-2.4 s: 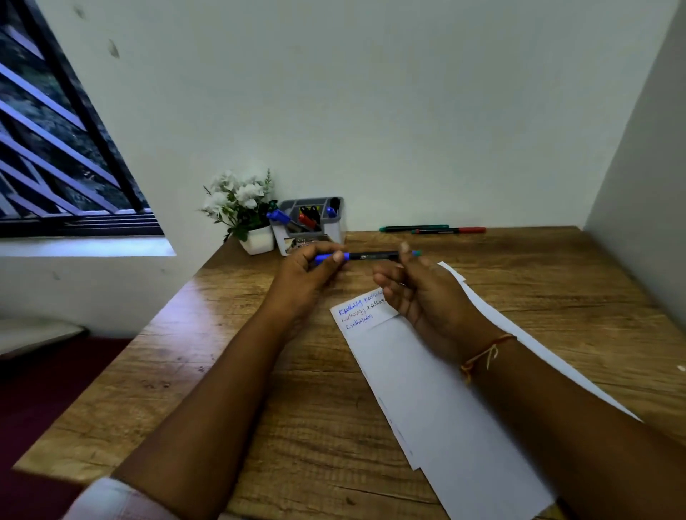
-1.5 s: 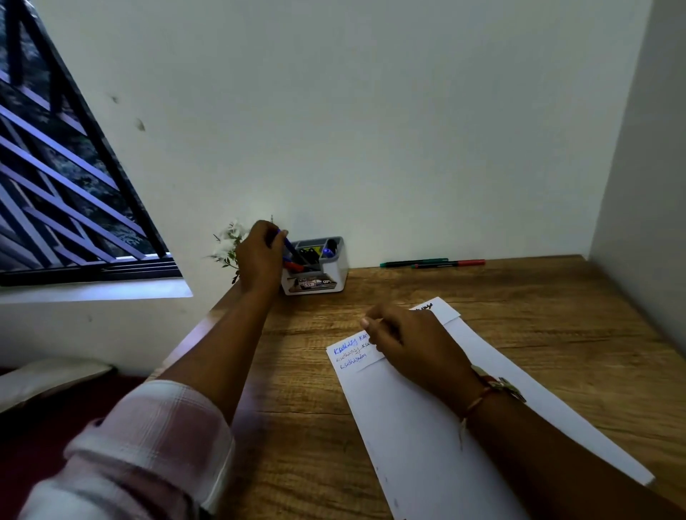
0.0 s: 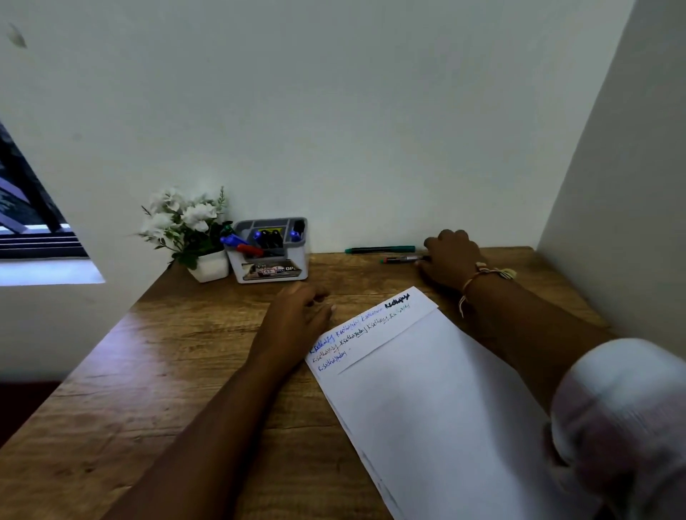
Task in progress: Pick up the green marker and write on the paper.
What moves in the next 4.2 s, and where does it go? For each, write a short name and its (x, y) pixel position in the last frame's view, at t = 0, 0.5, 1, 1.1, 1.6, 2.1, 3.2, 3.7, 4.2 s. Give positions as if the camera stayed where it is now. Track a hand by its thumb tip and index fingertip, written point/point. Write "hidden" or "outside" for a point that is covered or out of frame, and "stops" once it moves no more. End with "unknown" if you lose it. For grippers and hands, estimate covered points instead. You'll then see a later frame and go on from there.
red marker with black barrel: (414, 258) (400, 229) (425, 295) (427, 300) (429, 304) (398, 320) stops
red marker cap: hidden hidden (370, 298) (371, 300) (368, 303) (314, 305) (323, 319) stops
left hand: (332, 303)/(329, 290) (337, 297)/(332, 286) (369, 307)/(377, 288) (371, 308)/(380, 286) (359, 309)/(372, 297) (336, 313)/(330, 311) (346, 342)/(349, 328) stops
right hand: (418, 261)/(429, 249) (406, 246)/(412, 247) (390, 288)/(389, 292) (387, 289)/(383, 296) (390, 296)/(366, 303) (365, 323)/(360, 324) (361, 344)/(362, 347) (360, 345)/(365, 353) (364, 343)/(369, 352)

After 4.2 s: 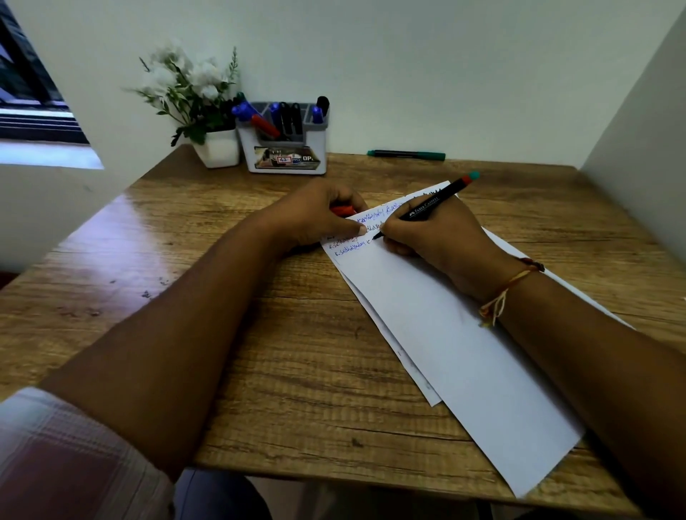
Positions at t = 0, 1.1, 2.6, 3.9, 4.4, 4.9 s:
red marker with black barrel: (427, 205) (428, 206) (434, 204) (439, 202) stops
right hand: (389, 229)/(394, 237) (391, 228)/(397, 238) (399, 226)/(400, 238) (403, 223)/(404, 231) (403, 223)/(403, 224) (404, 219)/(405, 221)

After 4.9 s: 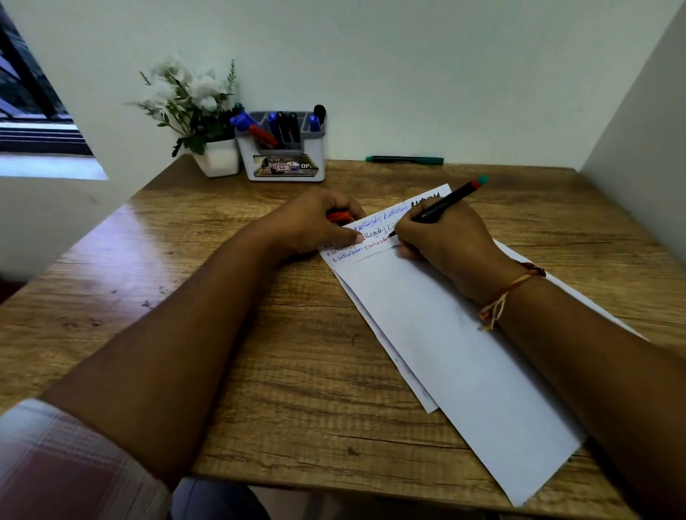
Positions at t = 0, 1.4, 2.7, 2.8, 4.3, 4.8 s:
red marker with black barrel: (438, 207) (454, 179) (434, 193) (435, 190) (320, 112) (318, 109)
red marker cap: (340, 215) (357, 186) (380, 204) (381, 203) (314, 97) (314, 97)
left hand: (364, 239)/(370, 222) (364, 197)/(363, 180) (381, 213)/(385, 198) (382, 212)/(386, 198) (307, 89)/(311, 87) (364, 188)/(360, 177)
right hand: (402, 225)/(402, 227) (427, 167)/(420, 175) (396, 203)/(404, 194) (397, 200)/(406, 192) (404, 188)/(401, 187) (409, 176)/(409, 174)

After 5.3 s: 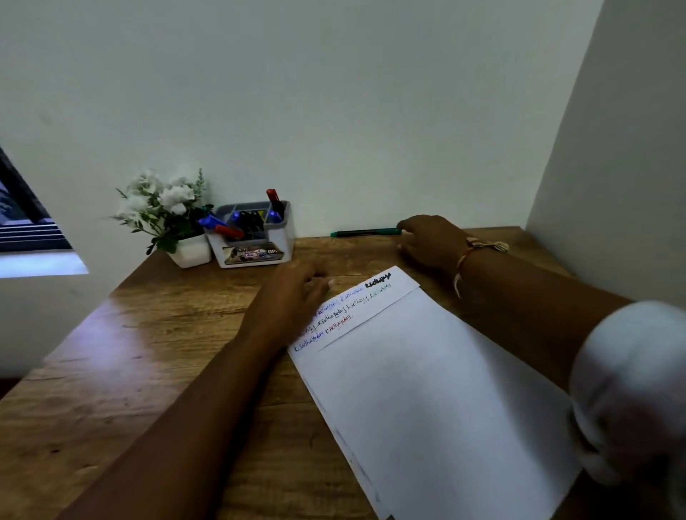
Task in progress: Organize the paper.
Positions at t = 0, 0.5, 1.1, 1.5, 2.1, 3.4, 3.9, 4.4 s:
green marker with black barrel: (367, 232) (371, 236) (407, 176) (375, 274) (400, 301) (395, 293) stops
green marker cap: (390, 231) (391, 238) (402, 162) (368, 266) (310, 254) (318, 296) stops
left hand: (332, 276)/(330, 274) (330, 274)/(329, 271) (337, 254)/(335, 242) (356, 254)/(372, 257) (291, 237)/(304, 237) (347, 313)/(342, 296) stops
right hand: (404, 243)/(403, 231) (394, 240)/(398, 236) (409, 168)/(403, 171) (373, 270)/(356, 258) (389, 268)/(382, 266) (368, 305)/(368, 313) (367, 309)/(368, 318) (371, 309)/(372, 320)

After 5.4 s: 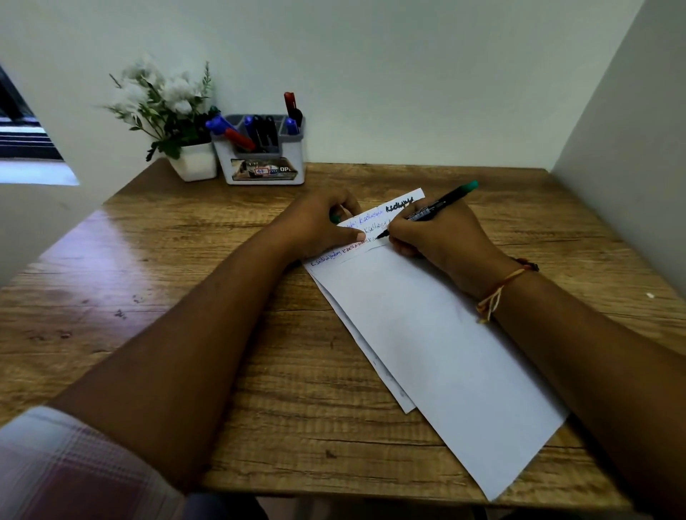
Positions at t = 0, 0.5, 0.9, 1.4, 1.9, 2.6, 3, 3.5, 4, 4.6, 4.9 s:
green marker with black barrel: (428, 210) (428, 209) (431, 208) (434, 208) (437, 207) (437, 207) (439, 206) (440, 206) (442, 206) (444, 205) (457, 198)
left hand: (366, 235)/(362, 212) (366, 234)/(362, 212) (366, 234)/(362, 214) (367, 234)/(363, 213) (366, 236)/(362, 214) (365, 236)/(362, 215) (365, 235)/(361, 215) (365, 235)/(362, 214) (365, 235)/(362, 214) (365, 236)/(362, 215) (363, 218)/(354, 204)
right hand: (398, 230)/(399, 239) (399, 230)/(401, 240) (401, 229)/(403, 243) (404, 227)/(406, 239) (405, 225)/(407, 236) (406, 223)/(408, 236) (408, 221)/(409, 238) (408, 222)/(409, 234) (410, 220)/(410, 230) (412, 216)/(413, 220) (415, 198)/(424, 201)

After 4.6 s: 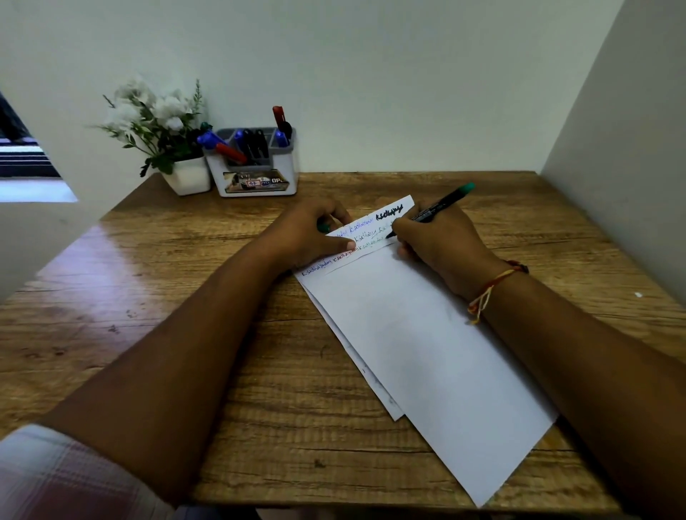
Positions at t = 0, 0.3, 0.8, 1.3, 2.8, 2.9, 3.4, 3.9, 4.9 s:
green marker with black barrel: (431, 211) (443, 204) (443, 177) (443, 172) (426, 181) (426, 186) (411, 193) (223, 83) (245, 101)
green marker cap: (324, 226) (320, 216) (342, 189) (341, 171) (382, 189) (383, 192) (370, 194) (178, 65) (224, 68)
left hand: (355, 244)/(352, 224) (352, 227)/(344, 213) (356, 193)/(356, 195) (354, 176)/(360, 166) (363, 189)/(371, 188) (365, 195)/(373, 188) (354, 196)/(360, 185) (186, 71)/(147, 57) (231, 65)/(227, 64)
right hand: (400, 223)/(402, 227) (402, 206)/(411, 208) (420, 166)/(417, 171) (421, 158)/(414, 170) (404, 177)/(404, 179) (405, 178)/(403, 181) (387, 191)/(387, 186) (389, 176)/(381, 174) (369, 199)/(363, 200)

